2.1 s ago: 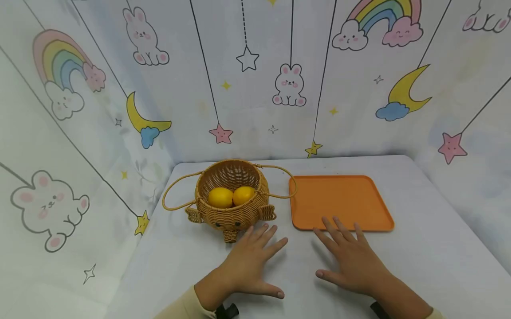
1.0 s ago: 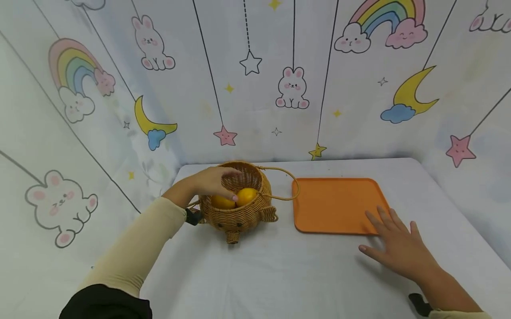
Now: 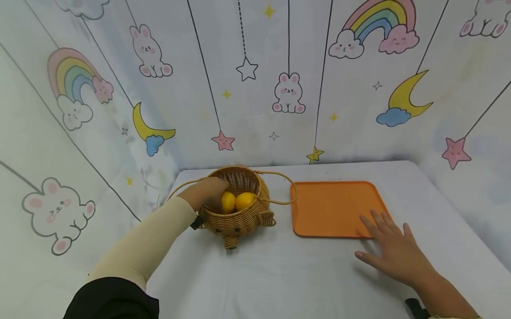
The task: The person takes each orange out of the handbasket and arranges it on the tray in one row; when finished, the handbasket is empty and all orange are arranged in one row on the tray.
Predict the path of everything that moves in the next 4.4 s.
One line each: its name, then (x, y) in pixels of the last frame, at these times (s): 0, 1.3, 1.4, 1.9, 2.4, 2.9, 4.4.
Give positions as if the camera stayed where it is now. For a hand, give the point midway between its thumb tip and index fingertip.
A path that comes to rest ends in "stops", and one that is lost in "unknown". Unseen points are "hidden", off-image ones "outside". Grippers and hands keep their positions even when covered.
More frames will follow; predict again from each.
yellow-orange citrus fruit: (227, 202) (242, 203) (246, 202) (295, 195) (329, 205) (320, 205) (323, 211)
left hand: (226, 203) (244, 202) (248, 202) (300, 195) (334, 205) (324, 204) (326, 204)
right hand: (361, 235) (369, 231) (370, 232) (375, 234) (374, 236) unknown

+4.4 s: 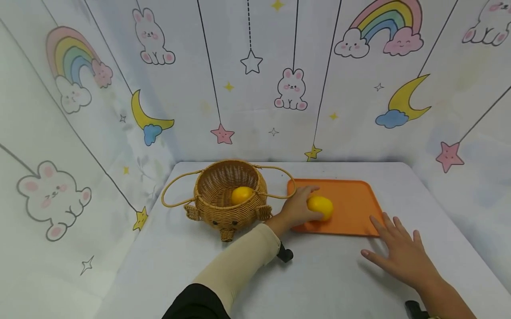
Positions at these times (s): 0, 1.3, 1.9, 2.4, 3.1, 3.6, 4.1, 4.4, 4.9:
yellow-orange citrus fruit: (243, 195) (243, 195) (243, 195) (243, 195) (246, 195) (243, 186) (251, 178) (277, 190) (318, 212)
left hand: (324, 201) (275, 179) (240, 178) (240, 188) (244, 198) (242, 188) (252, 181) (278, 192) (318, 214)
right hand: (368, 234) (368, 233) (369, 232) (368, 233) (369, 235) (370, 234) (367, 232) (371, 233) (378, 236)

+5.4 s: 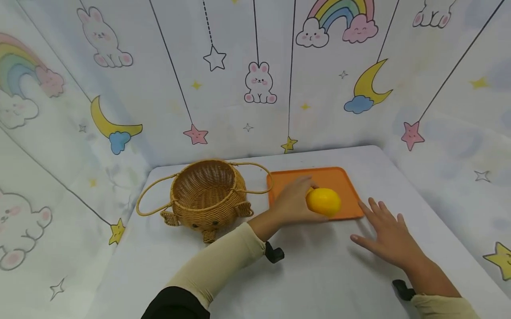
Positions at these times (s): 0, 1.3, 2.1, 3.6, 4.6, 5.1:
yellow-orange citrus fruit: (323, 202) (341, 196) stops
left hand: (327, 204) (341, 194) (341, 191) (260, 264) (286, 237) (297, 199)

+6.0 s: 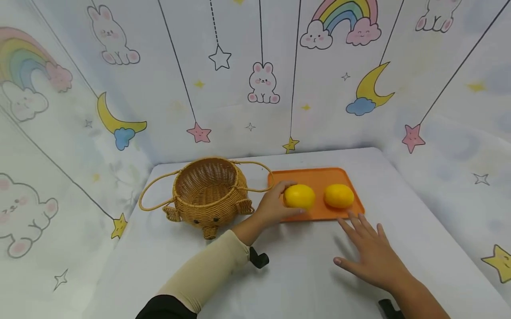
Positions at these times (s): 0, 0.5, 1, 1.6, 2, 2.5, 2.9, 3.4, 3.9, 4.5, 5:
yellow-orange citrus fruit: (299, 198) (256, 219) (236, 224) (211, 184) (206, 179) (206, 194) (204, 194) (197, 195) stops
left hand: (302, 197) (260, 218) (239, 224) (213, 184) (206, 178) (205, 191) (202, 189) (212, 178) (208, 196) (243, 261) unknown
right hand: (337, 239) (322, 236) (318, 235) (318, 236) (324, 238) (326, 240) (324, 239) (324, 237) (321, 237) (318, 241) (317, 245)

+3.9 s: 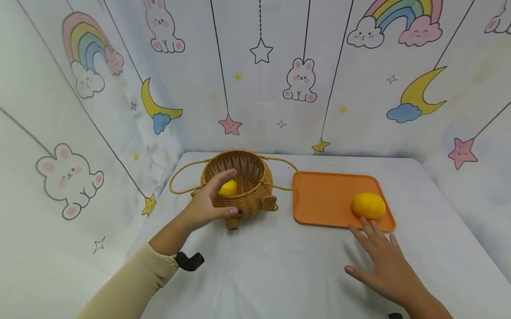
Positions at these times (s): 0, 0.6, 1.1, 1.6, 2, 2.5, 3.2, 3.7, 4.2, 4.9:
yellow-orange citrus fruit: (369, 206) (369, 206) (369, 206) (369, 206) (369, 206) (369, 206) (372, 208) (339, 209) (290, 231) (264, 240)
left hand: (239, 191) (267, 259) unknown
right hand: (349, 247) (345, 250) (344, 254) (351, 251) (367, 246) (377, 227) (378, 220) (374, 221) (364, 226) unknown

